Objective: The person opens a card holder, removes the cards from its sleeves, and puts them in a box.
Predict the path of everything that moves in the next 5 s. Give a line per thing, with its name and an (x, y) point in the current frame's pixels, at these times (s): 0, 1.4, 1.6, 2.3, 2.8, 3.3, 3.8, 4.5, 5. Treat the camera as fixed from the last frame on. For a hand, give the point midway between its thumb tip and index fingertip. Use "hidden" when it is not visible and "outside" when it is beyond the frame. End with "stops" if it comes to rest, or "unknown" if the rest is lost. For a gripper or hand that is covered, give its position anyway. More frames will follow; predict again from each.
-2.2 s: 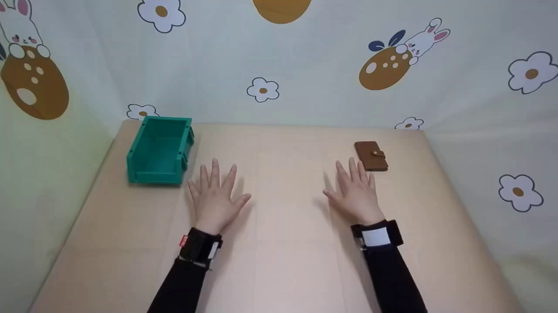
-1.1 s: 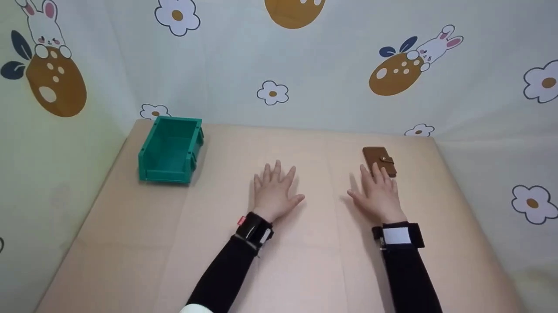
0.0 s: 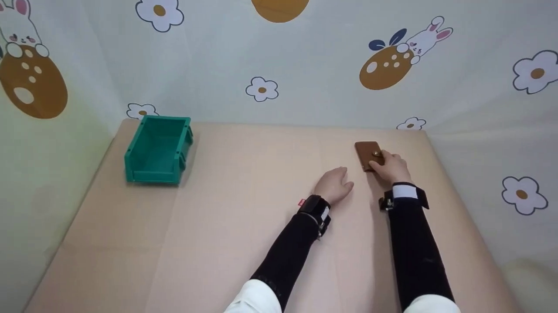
brown leather card holder: (369, 156) (360, 168) (352, 171) (309, 180) (287, 185) (283, 186) stops
left hand: (346, 177) (348, 175) (338, 176) (292, 181) (272, 186) (267, 188) stops
right hand: (375, 158) (367, 172) (360, 176) (317, 183) (295, 187) (291, 188) (290, 187) (289, 184) (283, 185)

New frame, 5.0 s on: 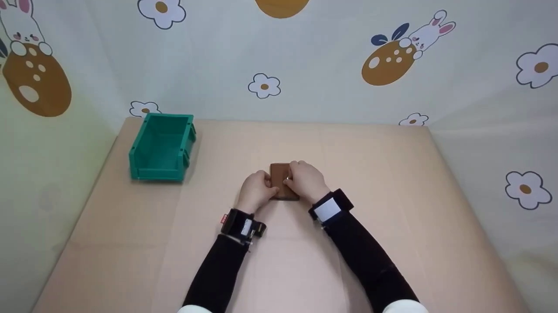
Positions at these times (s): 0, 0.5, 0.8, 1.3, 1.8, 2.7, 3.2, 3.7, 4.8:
right hand: (285, 182) (285, 179) (285, 179) (289, 181) (290, 181) (303, 177) (312, 177) (313, 182) (313, 184)

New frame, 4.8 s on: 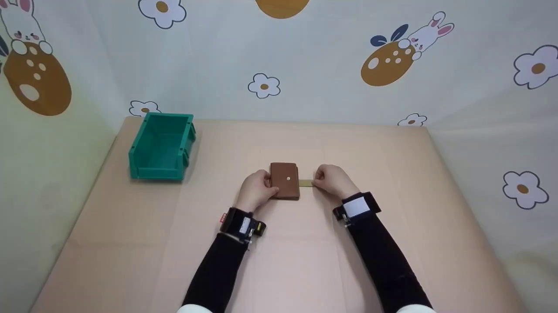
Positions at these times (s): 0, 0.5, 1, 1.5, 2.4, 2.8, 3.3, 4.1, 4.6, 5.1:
brown leather card holder: (284, 181) (285, 181) (284, 181) (292, 180) (281, 177) (281, 178) (282, 177) (280, 181) (274, 180) (272, 181)
left hand: (270, 186) (271, 186) (272, 184) (285, 184) (291, 180) (291, 179) (289, 180) (260, 180) (244, 184) (239, 186)

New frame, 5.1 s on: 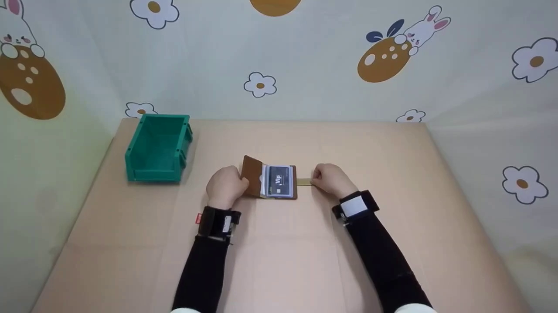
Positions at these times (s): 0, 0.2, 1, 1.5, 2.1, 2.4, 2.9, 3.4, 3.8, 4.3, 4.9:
right hand: (310, 183) (310, 183) (310, 183) (310, 182) (310, 183) (310, 183) (308, 178) (297, 177) (289, 180) stops

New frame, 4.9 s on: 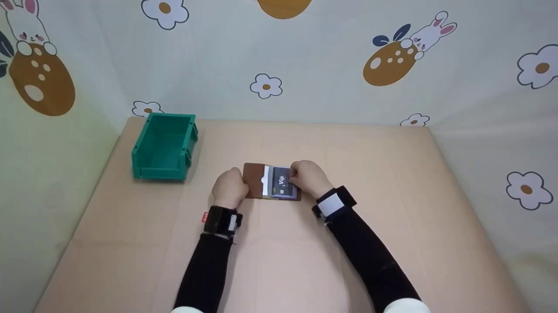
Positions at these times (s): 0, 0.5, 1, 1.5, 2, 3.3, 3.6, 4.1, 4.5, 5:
black VIP card: (282, 182) (282, 182) (282, 182) (282, 182) (282, 182) (275, 181) (273, 181) stops
left hand: (238, 188) (240, 184) (256, 182) (266, 186) (268, 187) (260, 188) (258, 188) stops

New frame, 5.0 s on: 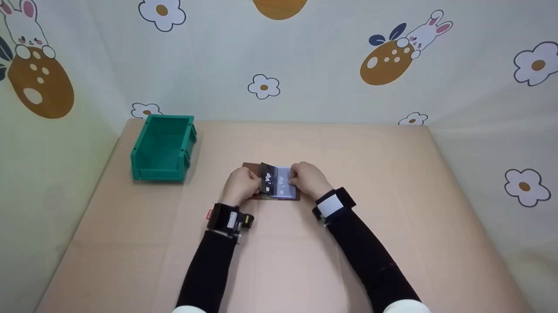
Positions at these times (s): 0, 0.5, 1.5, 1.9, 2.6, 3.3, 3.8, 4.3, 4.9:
black VIP card: (269, 179) (267, 171) (205, 149) (168, 142) (162, 148) (166, 158) stops
left hand: (253, 187) (251, 178) (186, 154) (149, 148) (143, 152) (146, 154) (151, 152) (186, 153) (234, 169)

